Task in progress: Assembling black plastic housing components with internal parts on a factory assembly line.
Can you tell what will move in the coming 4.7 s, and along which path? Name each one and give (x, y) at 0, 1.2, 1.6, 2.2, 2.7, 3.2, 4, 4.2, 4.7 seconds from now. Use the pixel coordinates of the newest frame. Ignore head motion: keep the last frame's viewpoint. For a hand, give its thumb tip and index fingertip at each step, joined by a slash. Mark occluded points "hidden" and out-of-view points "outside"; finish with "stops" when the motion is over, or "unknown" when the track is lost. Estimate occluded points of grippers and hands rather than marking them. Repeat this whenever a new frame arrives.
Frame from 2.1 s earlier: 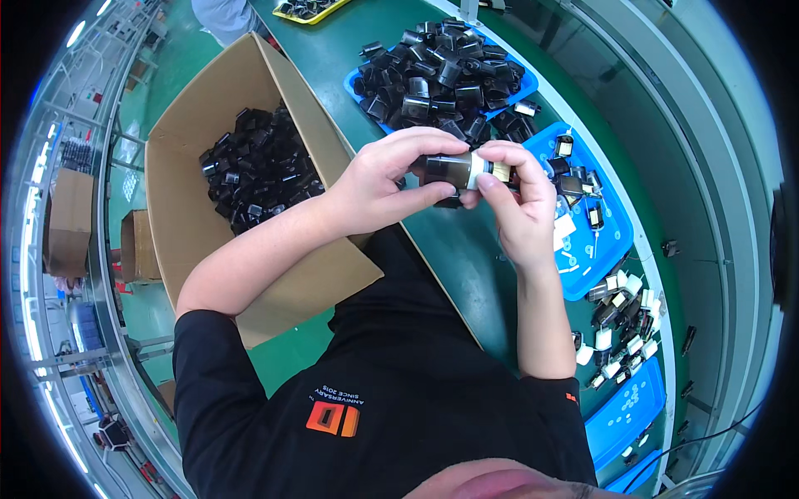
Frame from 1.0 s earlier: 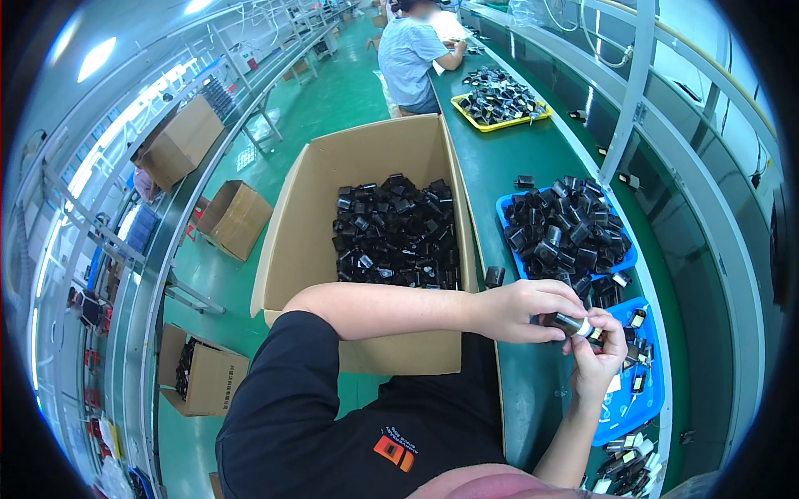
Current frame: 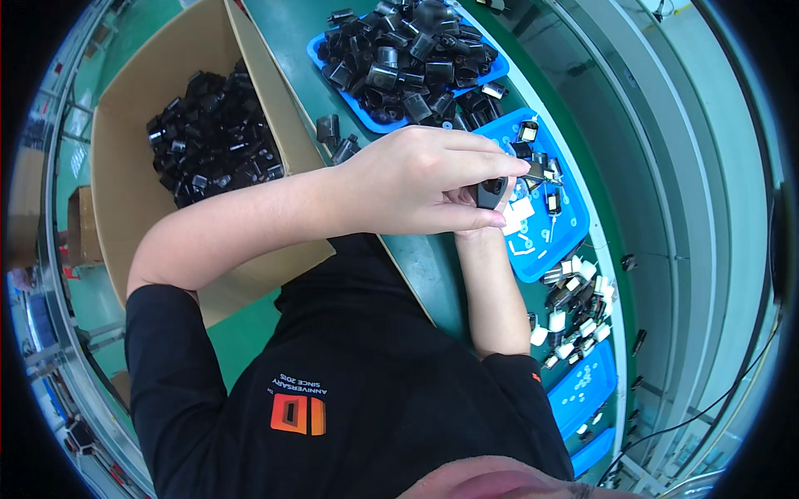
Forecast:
dark translucent housing shell: (489, 191) (481, 139) (472, 156) (617, 191) (631, 209) stops
inner assembly with white pad and battery: hidden (460, 109) (463, 122) (610, 184) (614, 195) (614, 195) hidden hidden hidden
inner assembly with white pad and battery: hidden hidden hidden (571, 272) (589, 287) (601, 282) (544, 150) (498, 170) (505, 160)
dark translucent housing shell: hidden hidden hidden hidden hidden hidden (222, 74) (323, 83) (356, 63)
left hand: (497, 217)/(519, 168) (467, 183)/(467, 73) (455, 193)/(473, 97) (200, 142)/(205, 141) (222, 228)/(226, 218) (241, 199)/(246, 187) (199, 76)/(227, 53) (291, 37)/(343, 57) (355, 44)/(373, 40)
right hand: (500, 174)/(477, 153) (497, 174)/(479, 104) (471, 195)/(479, 120) (603, 188)/(615, 176) (592, 290)/(605, 286) (597, 277)/(611, 280) (571, 161)/(567, 127) (524, 175)/(522, 135) (514, 168)/(531, 135)

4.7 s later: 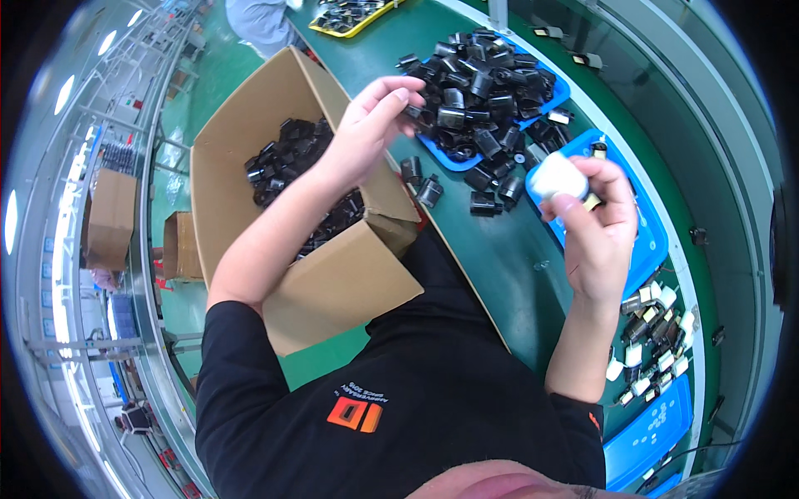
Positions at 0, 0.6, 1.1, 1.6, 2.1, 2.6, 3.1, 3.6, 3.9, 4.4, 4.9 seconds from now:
inner assembly with white pad and battery: (572, 188) (674, 171) (662, 173) (639, 176) (596, 176) (538, 199) (536, 197) (551, 195) hidden hidden hidden
dark translucent housing shell: hidden hidden hidden hidden (431, 174) (476, 200) (472, 192) (532, 200) (544, 217) (547, 237) (550, 241)
left hand: (412, 96)/(430, 89) (313, 98)/(305, 86) (322, 230)/(322, 218) (313, 206)/(307, 206) (431, 190)/(439, 157) (476, 222)/(500, 179) (477, 212)/(493, 174) (524, 227)/(554, 178) (529, 228)/(562, 192) (536, 253)/(568, 210) (544, 257)/(575, 212)
right hand: (564, 197)/(578, 162) (680, 184)/(684, 169) (659, 172)/(649, 150) (638, 176)/(637, 156) (574, 191)/(603, 146) (521, 208)/(543, 159) (509, 209)/(526, 171) (550, 205)/(546, 170) (553, 204)/(541, 181) (545, 207)/(538, 195) (547, 216)/(539, 203)

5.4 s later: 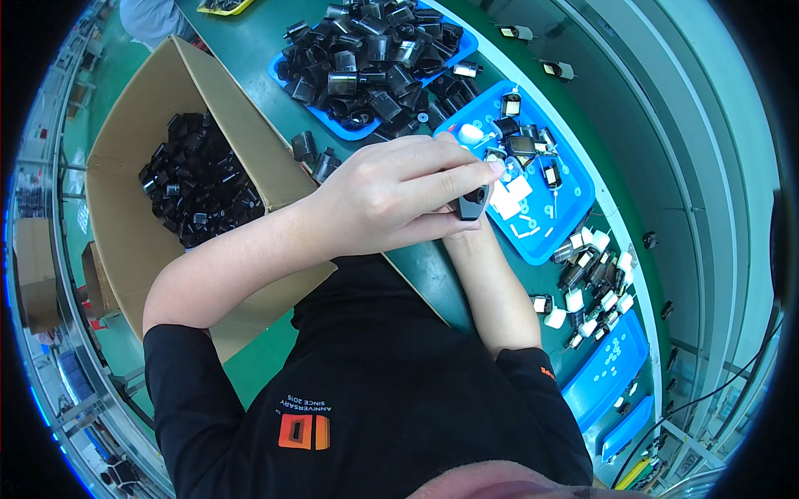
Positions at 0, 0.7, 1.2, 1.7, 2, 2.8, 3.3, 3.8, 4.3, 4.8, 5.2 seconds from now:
inner assembly with white pad and battery: hidden hidden (420, 95) (423, 107) (429, 108) (620, 139) hidden hidden hidden hidden hidden
dark translucent housing shell: (472, 202) (474, 202) (486, 139) (447, 143) (437, 149) (614, 141) (624, 158) (638, 184) (656, 226) stops
inner assembly with white pad and battery: (558, 70) (558, 70) (558, 70) (558, 70) (558, 70) (558, 70) (592, 110) (625, 119) (606, 211) (457, 148) (425, 159)
dark translucent housing shell: hidden hidden hidden hidden hidden hidden hidden hidden (189, 144) (187, 114) (339, 103)
left hand: (465, 219)/(498, 171) (466, 219)/(498, 168) (422, 173)/(418, 65) (443, 186)/(428, 87) (445, 195)/(431, 85) (211, 122)/(211, 106) (262, 252)/(248, 229) (256, 239)/(247, 222) (200, 170)/(191, 158) (166, 98)/(206, 76) (322, 102)/(345, 33)
right hand: (470, 182)/(456, 167) (491, 177)/(472, 158) (408, 186)/(421, 91) (469, 176)/(435, 104) (466, 184)/(441, 108) (604, 146)/(615, 131) (588, 93)/(597, 105) (623, 121)/(626, 114) (603, 179)/(601, 156) (456, 155)/(478, 111) (407, 171)/(426, 133)

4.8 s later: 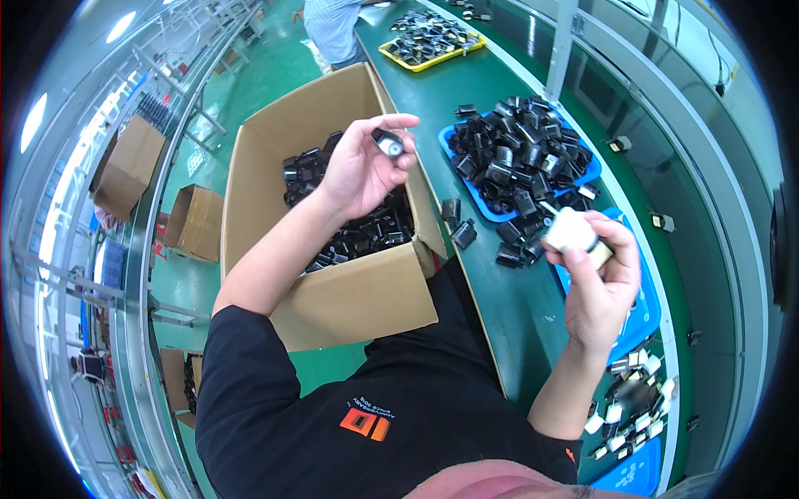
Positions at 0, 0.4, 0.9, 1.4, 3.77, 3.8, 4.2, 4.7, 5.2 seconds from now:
inner assembly with white pad and battery: (583, 242) (555, 252) (582, 242) (582, 248) hidden hidden (554, 204) (562, 207) (558, 202)
dark translucent housing shell: (388, 142) (511, 191) (535, 213) (544, 231) (579, 261) (581, 261) (572, 234) (577, 239) (577, 232)
left hand: (377, 120)/(413, 123) (506, 186)/(525, 143) (527, 228)/(537, 184) (534, 254)/(550, 212) (578, 277)/(612, 236) (574, 279)/(612, 236) (560, 274)/(561, 178) (562, 273)/(566, 189) (566, 266)/(562, 185)
right hand: (575, 251)/(595, 225) (540, 253)/(558, 232) (562, 242)/(581, 228) (560, 257)/(578, 234) (595, 271)/(602, 213) (592, 270)/(599, 212) (581, 257)/(563, 201) (584, 268)/(568, 209) (588, 257)/(568, 213)

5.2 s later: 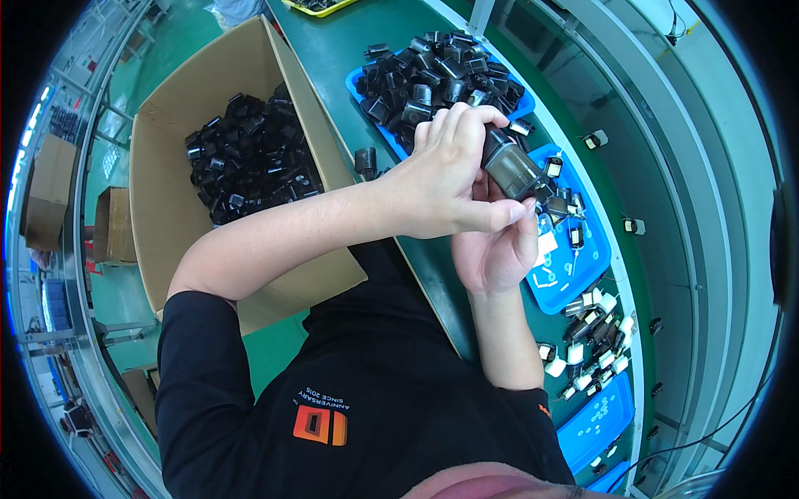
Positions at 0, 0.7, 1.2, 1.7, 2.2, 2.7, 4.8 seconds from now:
inner assembly with white pad and battery: (494, 141) (494, 144) (500, 148) (510, 162) (506, 139) (525, 189) hidden
dark translucent housing shell: (517, 173) (516, 180) (522, 185) (521, 201) (541, 178) (571, 207) (673, 292)
inner assembly with white pad and battery: (634, 226) (634, 226) (634, 226) (634, 226) (634, 226) (634, 226) (676, 277)
left hand: (508, 213)/(495, 120) (492, 224)/(506, 123) (497, 235)/(514, 131) (489, 240)/(523, 149) (510, 190)/(526, 105) (492, 202)/(504, 187) (277, 228)/(271, 220)
right hand: (533, 202)/(504, 152) (522, 214)/(511, 144) (530, 220)/(524, 146) (520, 232)/(523, 158) (563, 205)/(538, 137) (525, 218)/(552, 181) (674, 280)/(675, 271)

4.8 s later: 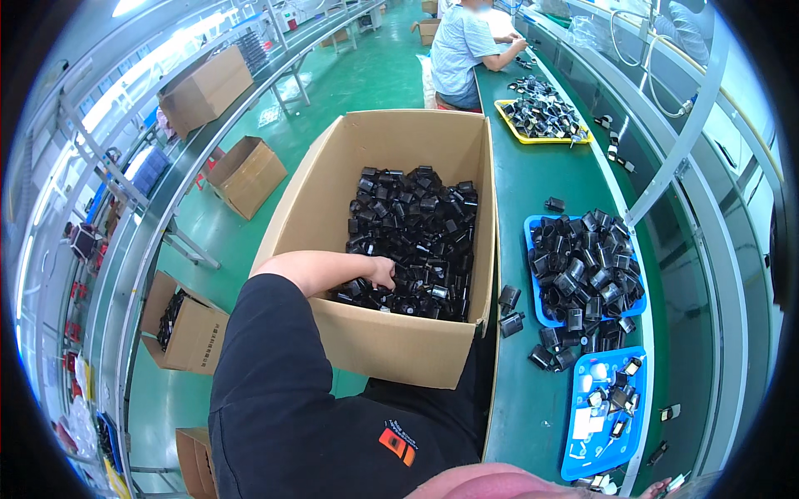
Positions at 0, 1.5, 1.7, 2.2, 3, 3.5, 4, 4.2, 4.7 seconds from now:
inner assembly with white pad and battery: (672, 487) (601, 385) (604, 389) (599, 370) (612, 378) hidden hidden hidden hidden
dark translucent housing shell: hidden (583, 347) (587, 359) (583, 357) (598, 377) (601, 403) (604, 412) stops
left hand: (391, 292)/(389, 281) (573, 358)/(595, 339) (580, 380)/(604, 359) (575, 377)/(602, 358) (578, 405)/(622, 370) (597, 416)/(634, 390) (596, 423)/(635, 396) stops
right hand: (668, 489)/(674, 481) (593, 381)/(611, 373) (597, 384)/(613, 378) (592, 372)/(608, 362) (613, 391)/(617, 376) (613, 384)/(613, 368) (623, 402)/(615, 381) (620, 401)/(613, 380) (630, 392)/(620, 375)

